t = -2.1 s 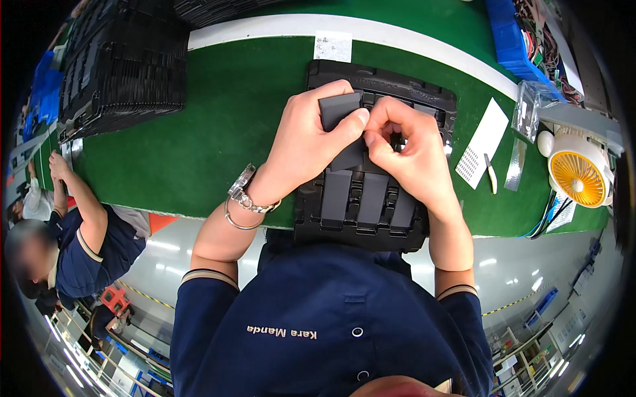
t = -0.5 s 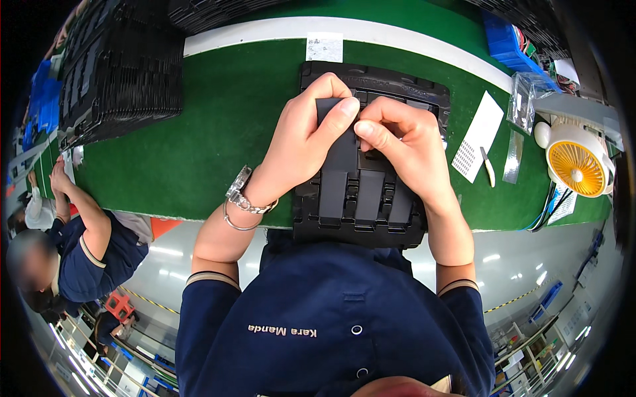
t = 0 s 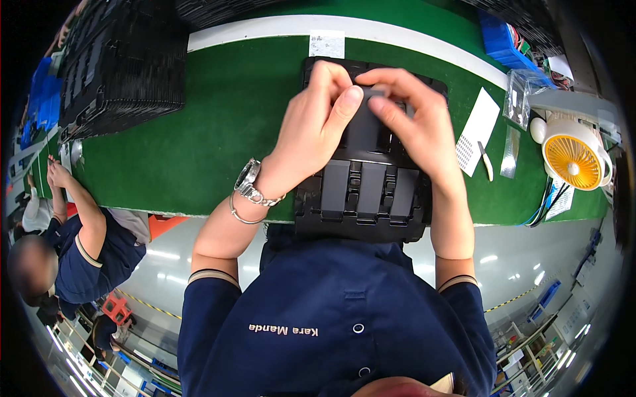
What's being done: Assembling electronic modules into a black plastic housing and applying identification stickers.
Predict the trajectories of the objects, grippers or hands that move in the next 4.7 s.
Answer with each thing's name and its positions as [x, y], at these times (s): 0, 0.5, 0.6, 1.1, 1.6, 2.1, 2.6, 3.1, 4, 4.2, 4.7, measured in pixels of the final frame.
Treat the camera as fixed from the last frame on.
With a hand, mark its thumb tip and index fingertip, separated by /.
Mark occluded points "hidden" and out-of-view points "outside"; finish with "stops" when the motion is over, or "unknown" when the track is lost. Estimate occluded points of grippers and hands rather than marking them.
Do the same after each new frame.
dark grey rectangular module: [365, 120] [380, 117] stops
dark grey rectangular module: [417, 100] [417, 100] [415, 120] [400, 91] [330, 106] [335, 114] [341, 120] [337, 115] [335, 118] [336, 118] [348, 127]
left hand: [361, 93]/[346, 89] [377, 139]/[383, 101] [376, 139]/[384, 102] [363, 91]/[387, 122] [345, 79]/[343, 95] [356, 95]/[338, 110] [362, 104]/[340, 115] [356, 97]/[340, 109] [358, 99]/[346, 114] [358, 100]/[351, 115] [363, 94]/[360, 115]
right hand: [375, 104]/[369, 79] [412, 101]/[412, 78] [418, 124]/[419, 89] [417, 100]/[419, 87] [379, 96]/[369, 98] [362, 117]/[362, 116] [365, 128]/[369, 125] [362, 109]/[359, 120] [361, 113]/[357, 124] [362, 114]/[356, 126] [369, 112]/[364, 125]

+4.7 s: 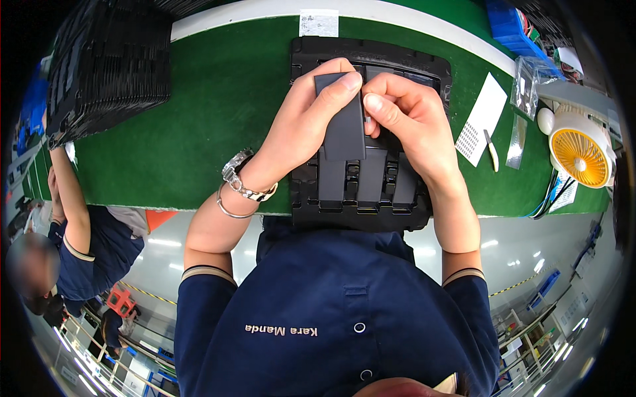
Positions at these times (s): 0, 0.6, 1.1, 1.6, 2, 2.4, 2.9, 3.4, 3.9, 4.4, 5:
dark grey rectangular module: [341, 116] [345, 121] [347, 115] [388, 109] [386, 124] [383, 118] [385, 119] [379, 113] [423, 108] [419, 85] [419, 85]
dark grey rectangular module: [332, 178] [332, 178] [332, 178] [332, 178] [332, 178] [332, 178] [332, 178] [332, 178] [332, 178] [332, 178] [383, 78]
left hand: [359, 78]/[356, 100] [369, 83]/[361, 106] [358, 74]/[362, 97] [348, 67]/[352, 89] [394, 119]/[387, 125] [385, 106]/[396, 120] [386, 113]/[397, 124] [386, 112]/[386, 123] [353, 71]/[359, 90] [345, 63]/[357, 82] [331, 58]/[350, 116]
right hand: [366, 97]/[361, 111] [365, 103]/[362, 118] [368, 87]/[366, 106] [402, 93]/[397, 73] [416, 97]/[402, 90] [402, 105]/[395, 123] [406, 110]/[397, 126] [419, 94]/[400, 99] [440, 121]/[447, 113] [390, 162]/[394, 134] [402, 102]/[404, 90]

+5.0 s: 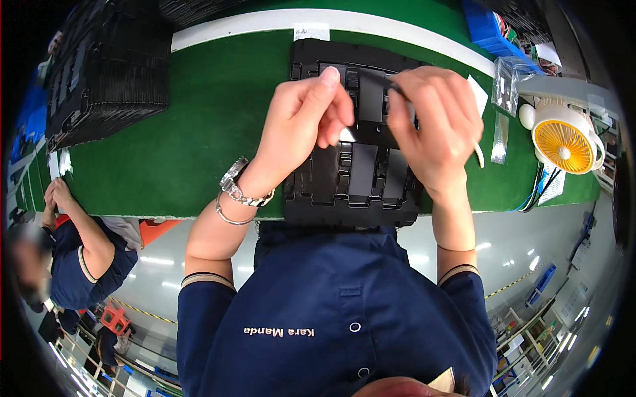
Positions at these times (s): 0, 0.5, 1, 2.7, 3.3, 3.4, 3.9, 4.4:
dark grey rectangular module: [373, 81] [317, 99] [331, 112] [326, 112] [328, 113] [328, 112] [338, 119] [341, 121]
left hand: [325, 65]/[342, 119] [330, 69]/[329, 92] [351, 95]/[333, 106] [349, 94]/[337, 106] [349, 97]/[342, 104] [350, 96]/[344, 104] [350, 86]/[353, 100] [357, 86]/[357, 101]
right hand: [390, 104]/[391, 92] [366, 116]/[357, 99] [357, 117]/[356, 114] [351, 108]/[345, 115] [354, 107]/[347, 120] unknown

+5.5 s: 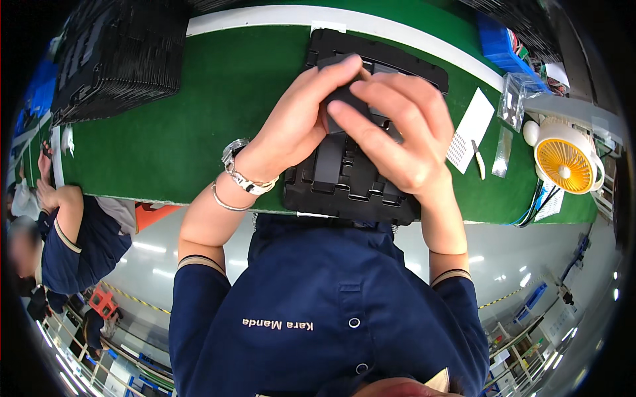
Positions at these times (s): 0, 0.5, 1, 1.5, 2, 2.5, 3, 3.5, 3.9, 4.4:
dark grey rectangular module: [341, 93] [327, 98] [335, 106] [339, 108] [334, 107] [333, 106] [334, 106] [342, 110] [345, 115] [346, 115]
left hand: [347, 58]/[372, 81] [350, 81]/[336, 99] [358, 95]/[337, 103] [361, 99]/[340, 108] [356, 93]/[336, 103] [357, 92]/[348, 103] [357, 91]/[348, 96] [358, 82]/[360, 103] [364, 90]/[359, 103] [357, 79]/[363, 104]
right hand: [362, 129]/[351, 107] [364, 105]/[356, 106] [359, 116]/[359, 115] [364, 122]/[371, 121] [358, 110]/[360, 109] [362, 103]/[351, 113] [357, 102]/[353, 116] [367, 98]/[358, 115] [362, 106]/[362, 117] [366, 96]/[359, 106]

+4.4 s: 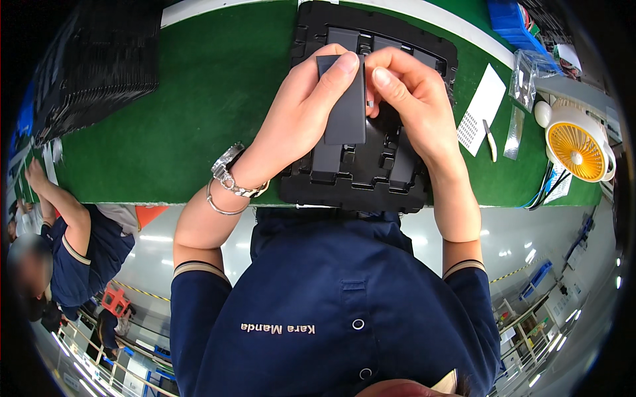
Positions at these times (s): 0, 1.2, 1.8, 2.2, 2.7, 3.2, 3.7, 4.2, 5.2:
dark grey rectangular module: [343, 99] [371, 104] [379, 110] [383, 116] [371, 149] stops
dark grey rectangular module: [402, 159] [402, 159] [402, 159] [402, 159] [402, 159] [413, 162] [319, 79] [330, 93] [331, 97]
left hand: [355, 56]/[363, 84] [378, 86]/[387, 95] [388, 97]/[397, 98] [387, 114]/[380, 106] [371, 72]/[361, 74] [382, 99]/[385, 117] [323, 37]/[342, 60] [354, 70]/[339, 84] [351, 74]/[337, 88]
right hand: [366, 75]/[358, 85] [401, 93]/[387, 103] [401, 94]/[392, 112] [406, 92]/[397, 71] [389, 129]/[389, 116] [418, 169]/[414, 137] [366, 114]/[364, 98] [360, 98]/[359, 93] [357, 99]/[360, 101]

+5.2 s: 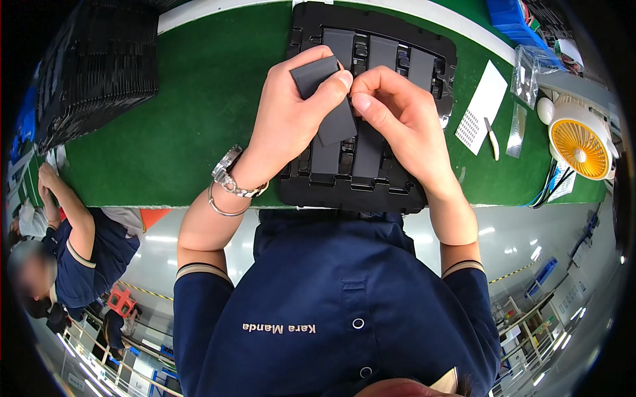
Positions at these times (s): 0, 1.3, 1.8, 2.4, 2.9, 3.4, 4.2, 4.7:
black plastic tray: [365, 110] [365, 110] [365, 110] [365, 110] [365, 110] [371, 105] outside outside
dark grey rectangular module: [383, 57] [383, 57] [383, 57] [383, 57] [383, 57] [381, 43] outside outside
dark grey rectangular module: [420, 71] [420, 71] [420, 71] [420, 71] [420, 71] [427, 66] outside outside
dark grey rectangular module: [325, 100] [336, 117] [337, 115] [382, 117] [414, 159] [418, 158] hidden hidden
left hand: [346, 76]/[334, 89] [352, 72]/[352, 92] [363, 79]/[356, 97] [337, 71]/[332, 65] [303, 140]/[275, 101] [275, 134]/[245, 76] unknown
right hand: [353, 100]/[357, 102] [360, 94]/[357, 122] [355, 98]/[358, 120] [388, 104]/[393, 79] [414, 177]/[417, 178] [556, 348]/[502, 388] unknown

